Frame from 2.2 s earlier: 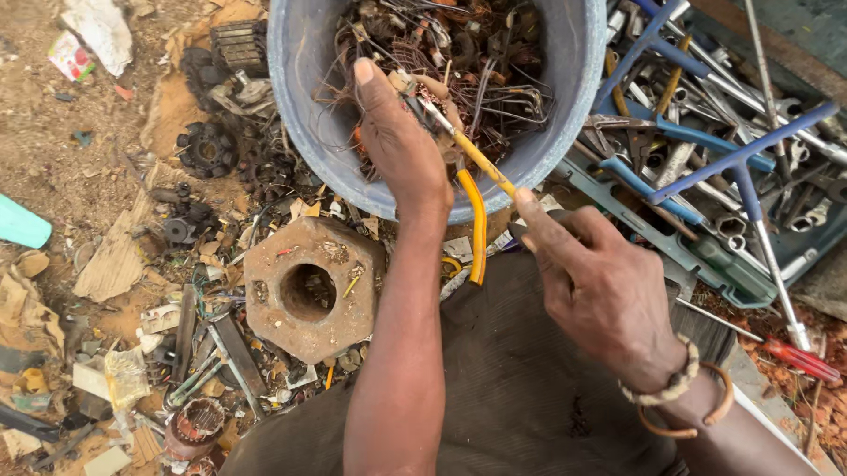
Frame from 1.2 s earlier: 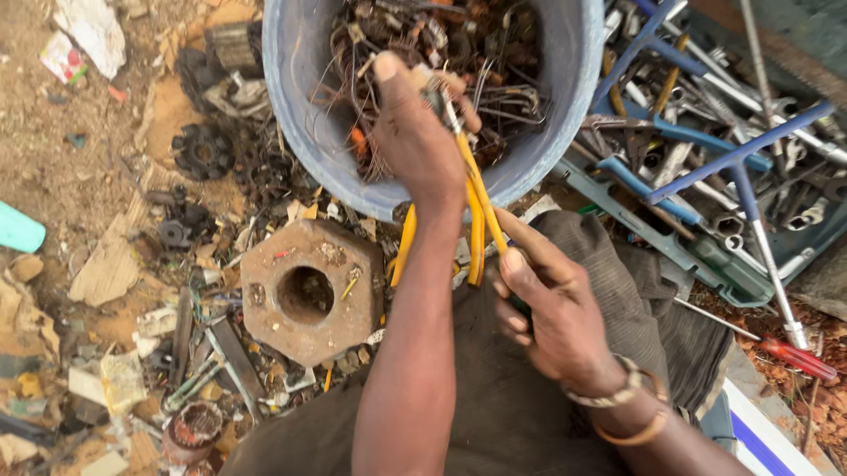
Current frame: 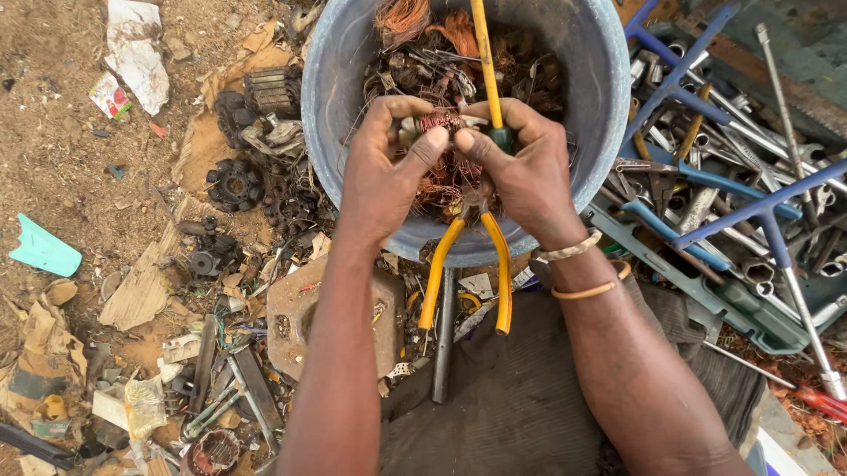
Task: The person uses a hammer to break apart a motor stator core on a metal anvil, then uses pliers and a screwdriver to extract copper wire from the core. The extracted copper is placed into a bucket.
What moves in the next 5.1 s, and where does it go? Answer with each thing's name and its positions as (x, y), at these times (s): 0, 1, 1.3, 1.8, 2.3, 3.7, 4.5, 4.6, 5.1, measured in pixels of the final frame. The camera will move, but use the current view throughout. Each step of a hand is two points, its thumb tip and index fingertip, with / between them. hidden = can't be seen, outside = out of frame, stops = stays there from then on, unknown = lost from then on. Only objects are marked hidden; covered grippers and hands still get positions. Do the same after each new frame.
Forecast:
yellow-shafted screwdriver with green handle: (491, 82) (481, 86) (516, 78) (546, 98) (517, 88) (543, 90) (535, 93) (534, 95) (552, 95)
small metal stator core piece: (437, 123) (437, 133) (438, 132) (454, 128) (448, 136) (457, 140) (449, 110) (445, 117) (457, 103)
tangle of reddish copper wire: (438, 126) (438, 153) (463, 160) (469, 165) (468, 170) (469, 164) (465, 163) (464, 166) (464, 156)
left hand: (448, 128)/(435, 105) (437, 131)/(450, 126) (466, 150)/(454, 117) (468, 150)/(450, 124) (459, 160)/(449, 129) (439, 135)/(447, 133) (463, 128)/(450, 98) (457, 139)/(446, 111) (458, 118)/(442, 96)
right hand: (459, 135)/(464, 118) (458, 138)/(462, 127) (463, 123)/(470, 112) (477, 122)/(483, 114) (459, 126)/(463, 114) (482, 115)/(480, 102) (466, 124)/(476, 92) (464, 128)/(473, 97) (486, 113)/(491, 89)

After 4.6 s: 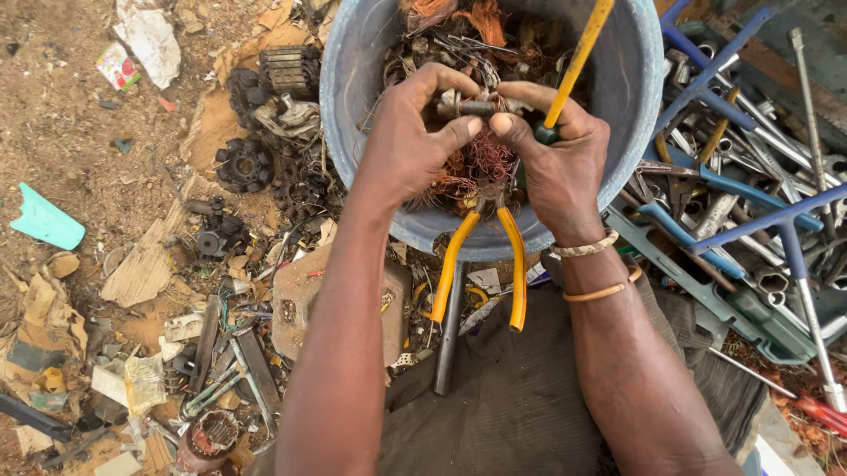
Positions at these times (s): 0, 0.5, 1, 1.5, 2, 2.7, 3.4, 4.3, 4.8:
yellow-shafted screwdriver with green handle: (566, 87) (585, 89) (590, 94) (561, 81) (569, 86) (570, 87) (568, 91) (587, 92) (582, 96)
small metal stator core piece: (471, 106) (485, 92) (498, 91) (486, 91) (480, 90) (482, 84) (486, 88) (506, 74) (500, 88)
tangle of reddish copper wire: (487, 157) (488, 147) (503, 133) (494, 144) (488, 147) (486, 147) (483, 147) (500, 139) (490, 140)
left hand: (481, 128)/(472, 99) (486, 107)/(469, 84) (486, 105)/(479, 109) (478, 106)/(485, 113) (468, 115)/(449, 98) (477, 101)/(473, 96) (459, 104)/(468, 108) (472, 106)/(475, 97) (471, 121)/(474, 122)
right hand: (490, 118)/(501, 86) (515, 104)/(520, 78) (519, 96)/(532, 75) (497, 104)/(522, 81) (501, 104)/(515, 93) (497, 107)/(512, 89) (512, 104)/(513, 96) (528, 99)/(537, 93) (523, 107)/(531, 99)

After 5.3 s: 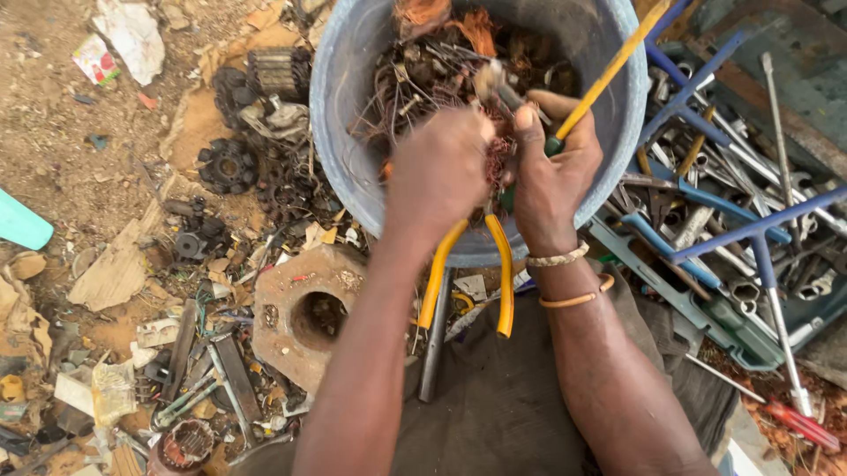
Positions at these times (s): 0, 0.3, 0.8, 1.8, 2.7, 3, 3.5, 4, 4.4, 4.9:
yellow-shafted screwdriver with green handle: (585, 103) (584, 105) (568, 106) (572, 103) (539, 115) (529, 112) (554, 108) (554, 115) (546, 129) (549, 122)
small metal stator core piece: (503, 91) (503, 94) (484, 94) (481, 92) (465, 112) (460, 116) (479, 105) (485, 86) (485, 98) (478, 87)
tangle of reddish copper wire: (498, 153) (498, 159) (475, 150) (479, 147) (470, 163) (458, 163) (467, 153) (470, 148) (460, 164) (464, 165)
left hand: (476, 117)/(473, 118) (472, 126)/(471, 124) (448, 113)/(451, 116) (467, 105)/(466, 80) (448, 113)/(454, 88) (426, 82)/(434, 66) (378, 104)/(391, 88) (412, 123)/(427, 101) (420, 133)/(435, 105) (437, 119)/(451, 83)
right hand: (519, 109)/(532, 100) (519, 111)/(531, 102) (508, 116)/(519, 108) (511, 108)/(516, 93) (500, 114)/(485, 116) (495, 120)/(484, 123) (507, 113)/(502, 111) (509, 109)/(514, 93) stops

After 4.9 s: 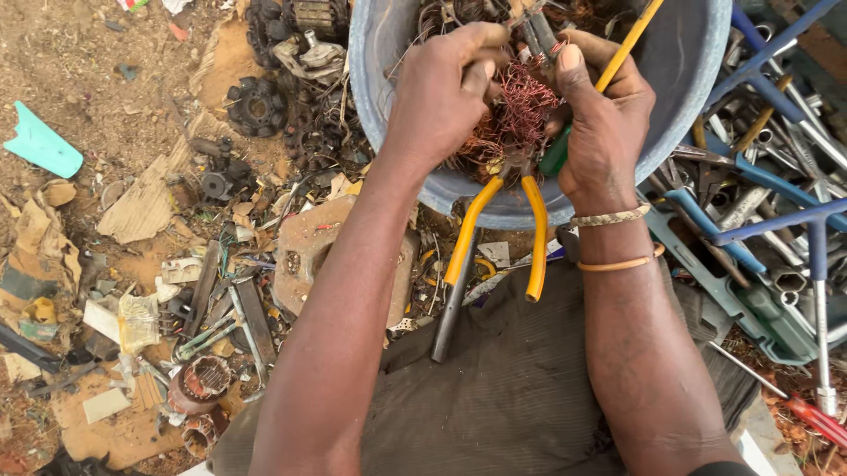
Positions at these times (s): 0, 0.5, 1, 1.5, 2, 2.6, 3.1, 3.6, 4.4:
yellow-shafted screwdriver with green handle: (609, 74) (601, 64) (616, 76) (624, 83) (620, 70) (602, 48) (592, 60) (585, 54) (562, 54)
small metal stator core piece: (535, 29) (526, 28) (555, 34) (566, 47) (542, 21) (498, 43) (503, 59) (486, 65) (503, 86)
tangle of reddish copper wire: (520, 106) (520, 123) stops
left hand: (483, 65)/(504, 24) (513, 49)/outside (438, 158)/(429, 178) (415, 323)/(420, 300) (407, 328)/(403, 318) (517, 71)/(503, 56) (505, 91)/(504, 71) (481, 90)/(479, 76) (429, 178)/(425, 148)
right hand: (567, 51)/(566, 40) (561, 54)/(545, 39) (576, 44)/(581, 32) (597, 47)/(594, 31) (575, 52)/(576, 32) (538, 68)/(534, 49) (538, 70)/(527, 61) (525, 78)/(519, 64) (536, 86)/(559, 65)

